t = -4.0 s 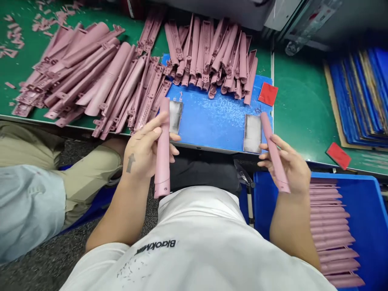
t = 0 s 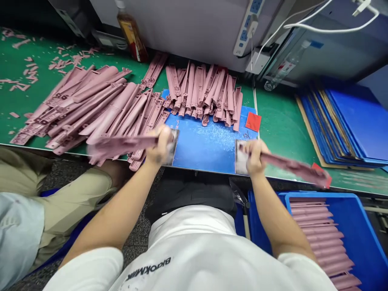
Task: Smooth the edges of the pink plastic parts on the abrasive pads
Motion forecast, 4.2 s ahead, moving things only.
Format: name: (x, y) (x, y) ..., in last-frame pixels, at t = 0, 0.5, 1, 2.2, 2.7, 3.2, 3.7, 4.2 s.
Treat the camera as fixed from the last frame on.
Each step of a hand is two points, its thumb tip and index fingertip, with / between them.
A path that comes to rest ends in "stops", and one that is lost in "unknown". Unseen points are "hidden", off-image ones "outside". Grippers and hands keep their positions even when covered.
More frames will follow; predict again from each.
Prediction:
long pink plastic part: (127, 144) (101, 198) (77, 226) hidden hidden hidden hidden hidden
long pink plastic part: (285, 164) (308, 197) (295, 195) hidden hidden hidden hidden hidden
long pink plastic part: hidden hidden hidden hidden (60, 92) (64, 91) (128, 97) (132, 93)
long pink plastic part: hidden hidden hidden hidden hidden (180, 95) (299, 141) (297, 144)
left hand: (171, 118)/(162, 138) (165, 141)/(157, 159) (151, 159)/(152, 176) (117, 117)/(113, 114) (73, 92)/(62, 102) (89, 95)/(98, 112) (156, 99)/(148, 120) (167, 96)/(157, 117)
right hand: (260, 134)/(254, 149) (259, 154)/(254, 166) (259, 167)/(254, 179) (135, 103)/(144, 107) unknown

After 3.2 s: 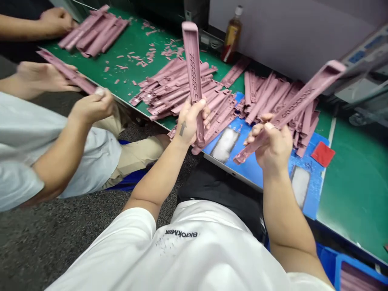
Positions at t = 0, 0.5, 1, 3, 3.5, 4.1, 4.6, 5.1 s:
long pink plastic part: (194, 82) (225, 97) (231, 94) hidden hidden (223, 161) (223, 142) (243, 112)
long pink plastic part: (290, 112) outside outside (377, 203) (369, 167) (301, 206) outside outside
left hand: (208, 90)/(202, 103) (244, 103)/(226, 119) (254, 104)/(235, 119) unknown
right hand: (266, 121)/(266, 122) (379, 178)/(344, 186) (371, 168)/(345, 182) (342, 166)/(328, 185) (346, 166)/(330, 184) (308, 204)/(308, 192) (349, 179)/(337, 185) (369, 174)/(344, 189)

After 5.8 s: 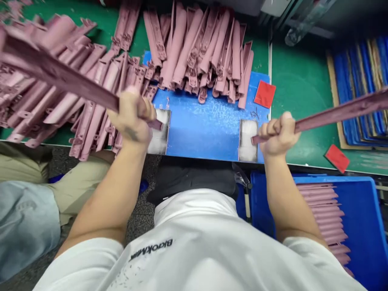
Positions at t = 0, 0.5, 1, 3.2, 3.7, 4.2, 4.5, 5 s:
long pink plastic part: (76, 82) (104, 61) (130, 33) (127, 120) (138, 178) (152, 130) (163, 97) hidden
long pink plastic part: (324, 117) (339, 79) (292, 65) (300, 123) (277, 170) (283, 163) (287, 102) (250, 73)
left hand: (139, 58)/(134, 96) (130, 57)/(142, 96) (156, 46)/(148, 69) (152, 83)/(148, 116) (156, 135)/(154, 147) unknown
right hand: (300, 87)/(283, 116) (296, 85)/(279, 117) (271, 63)/(267, 92) (278, 113)/(258, 127) (269, 136)/(252, 141) (269, 130)/(255, 135) (276, 77)/(275, 79) (253, 54)/(251, 54)

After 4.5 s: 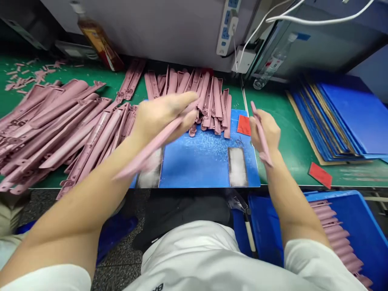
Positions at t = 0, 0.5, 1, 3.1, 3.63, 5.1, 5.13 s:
long pink plastic part: (261, 135) (229, 114) stops
long pink plastic part: hidden hidden hidden (179, 137) (151, 141) (91, 152) (94, 151)
long pink plastic part: hidden hidden (96, 147) (258, 139) hidden (281, 169) (282, 168)
left hand: (191, 111)/(194, 103) (220, 111)/(221, 114) (32, 185)/(42, 176) (178, 159)/(162, 172) (158, 161)/(150, 176) (119, 155)/(115, 176) (122, 161)/(117, 181)
right hand: (249, 117)/(249, 117) (229, 101)/(228, 100) (99, 146)/(115, 142) (238, 154)/(241, 165) unknown

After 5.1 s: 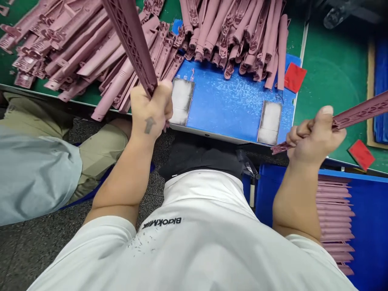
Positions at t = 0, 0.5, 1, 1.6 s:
long pink plastic part: (133, 47) (156, 110) (86, 87) (159, 1)
long pink plastic part: (346, 119) (309, 149) (364, 106) (382, 40)
left hand: (162, 69)/(151, 103) (167, 105)/(159, 89) (155, 74)/(147, 81) (174, 28)/(168, 62)
right hand: (325, 103)/(312, 133) (310, 144)/(305, 125) (339, 89)/(306, 108) (330, 59)/(301, 93)

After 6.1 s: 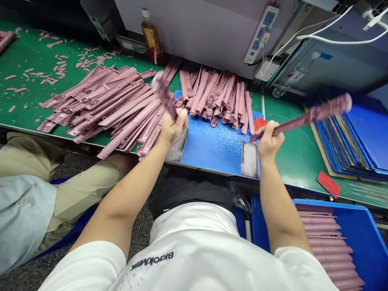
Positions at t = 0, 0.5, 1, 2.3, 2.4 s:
long pink plastic part: (168, 101) (140, 114) hidden hidden hidden
long pink plastic part: (300, 120) (304, 146) hidden hidden hidden
long pink plastic part: hidden hidden hidden (92, 127) (75, 119)
long pink plastic part: hidden hidden hidden (163, 114) (222, 87)
left hand: (192, 110)/(180, 127) (197, 88)/(197, 86) (177, 101)/(176, 92) (95, 123)/(97, 125) (93, 108)/(99, 110)
right hand: (264, 121)/(255, 134) (256, 106)/(248, 108) (198, 85)/(202, 92) (151, 121)/(156, 121) (200, 107)/(204, 109)

